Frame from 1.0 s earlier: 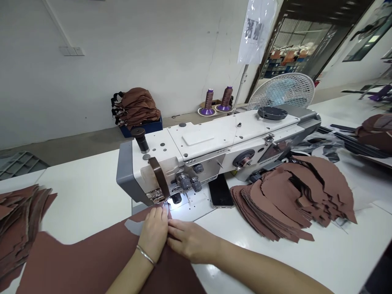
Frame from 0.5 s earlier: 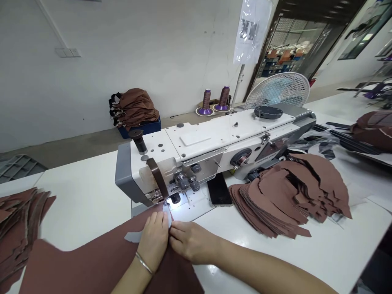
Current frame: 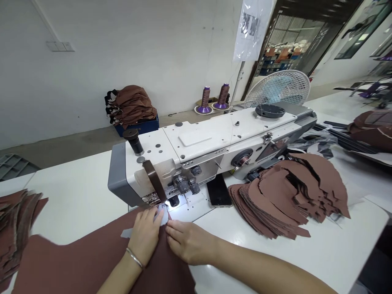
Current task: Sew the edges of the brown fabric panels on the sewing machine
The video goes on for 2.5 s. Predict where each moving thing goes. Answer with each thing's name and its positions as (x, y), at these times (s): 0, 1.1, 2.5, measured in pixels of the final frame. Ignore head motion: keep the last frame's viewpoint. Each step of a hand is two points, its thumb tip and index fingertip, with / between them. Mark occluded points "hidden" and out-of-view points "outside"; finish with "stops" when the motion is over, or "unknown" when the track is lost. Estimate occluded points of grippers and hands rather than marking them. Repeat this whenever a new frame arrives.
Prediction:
large brown fabric panel: (101, 261) (97, 245) (88, 230)
small curved grey-backed fabric piece: (153, 225) (160, 215) (165, 218)

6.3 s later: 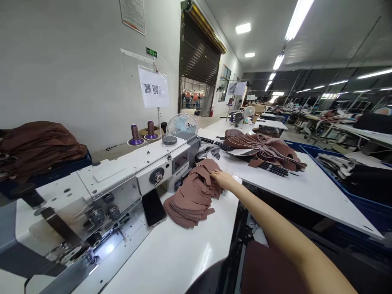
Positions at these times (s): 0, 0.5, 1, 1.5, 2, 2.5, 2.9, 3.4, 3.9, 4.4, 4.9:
small curved grey-backed fabric piece: (208, 170) (219, 167) outside outside outside outside outside outside outside (77, 293) (86, 282)
right hand: (211, 181)/(210, 177) (221, 155)/(222, 160) (113, 275)/(119, 291) outside outside outside outside outside outside outside outside

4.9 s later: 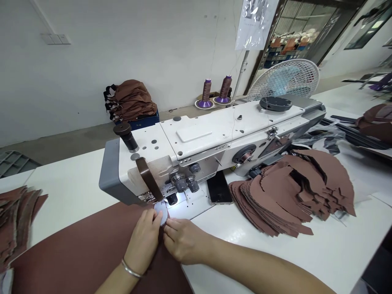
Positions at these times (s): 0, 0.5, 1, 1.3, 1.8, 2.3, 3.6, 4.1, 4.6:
large brown fabric panel: (95, 255) (96, 248) (96, 241) (95, 239) (89, 232) (84, 228) (89, 206) (91, 207) (87, 210)
small curved grey-backed fabric piece: (6, 281) (16, 262) (23, 249) (26, 244) (26, 235) (39, 214) (55, 192) (56, 189) (39, 198)
left hand: (155, 223)/(162, 216) (149, 217)/(160, 211) (151, 214)/(159, 207) (154, 213)/(159, 211) (156, 214)/(160, 216) (153, 213)/(157, 217) unknown
right hand: (165, 241)/(168, 240) (167, 240)/(165, 236) (167, 239)/(163, 231) (166, 237)/(162, 229) (166, 238)/(163, 229) (163, 249)/(159, 236) (157, 241)/(150, 221) (156, 244)/(149, 224) (157, 246)/(150, 225)

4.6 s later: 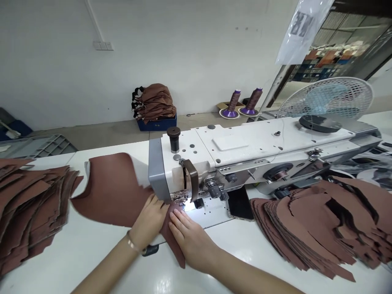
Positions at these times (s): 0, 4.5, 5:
small curved grey-backed fabric piece: hidden (388, 212) outside
right hand: (173, 245)/(168, 223) (314, 201)/(314, 198) outside

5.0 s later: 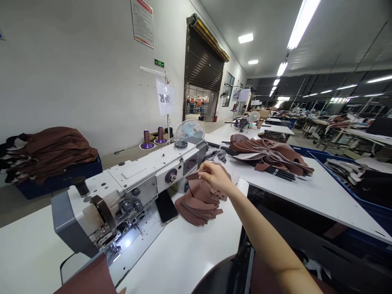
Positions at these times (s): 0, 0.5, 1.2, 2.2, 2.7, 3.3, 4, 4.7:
small curved grey-backed fabric piece: (205, 175) (165, 215) outside (94, 289) (95, 287) (95, 277) (99, 272) (105, 263)
right hand: (200, 174)/(201, 175) (137, 289)/(132, 283) outside (125, 287)/(120, 284) (126, 287)/(122, 285) (126, 285)/(121, 280) (124, 285)/(117, 277) (126, 291)/(118, 283)

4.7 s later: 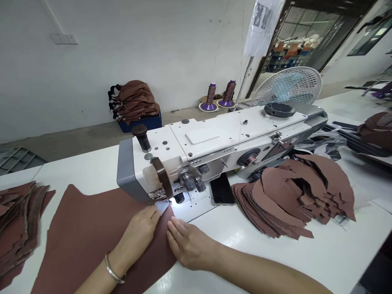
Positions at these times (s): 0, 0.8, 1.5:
large brown fabric panel: (95, 238) (95, 227) (95, 215)
small curved grey-backed fabric piece: (159, 210) (163, 211) (167, 212)
left hand: (150, 217)/(160, 217) (157, 219)/(165, 217) (160, 215)/(168, 210)
right hand: (173, 244)/(167, 233) (170, 245)/(165, 234) (165, 243)/(162, 232)

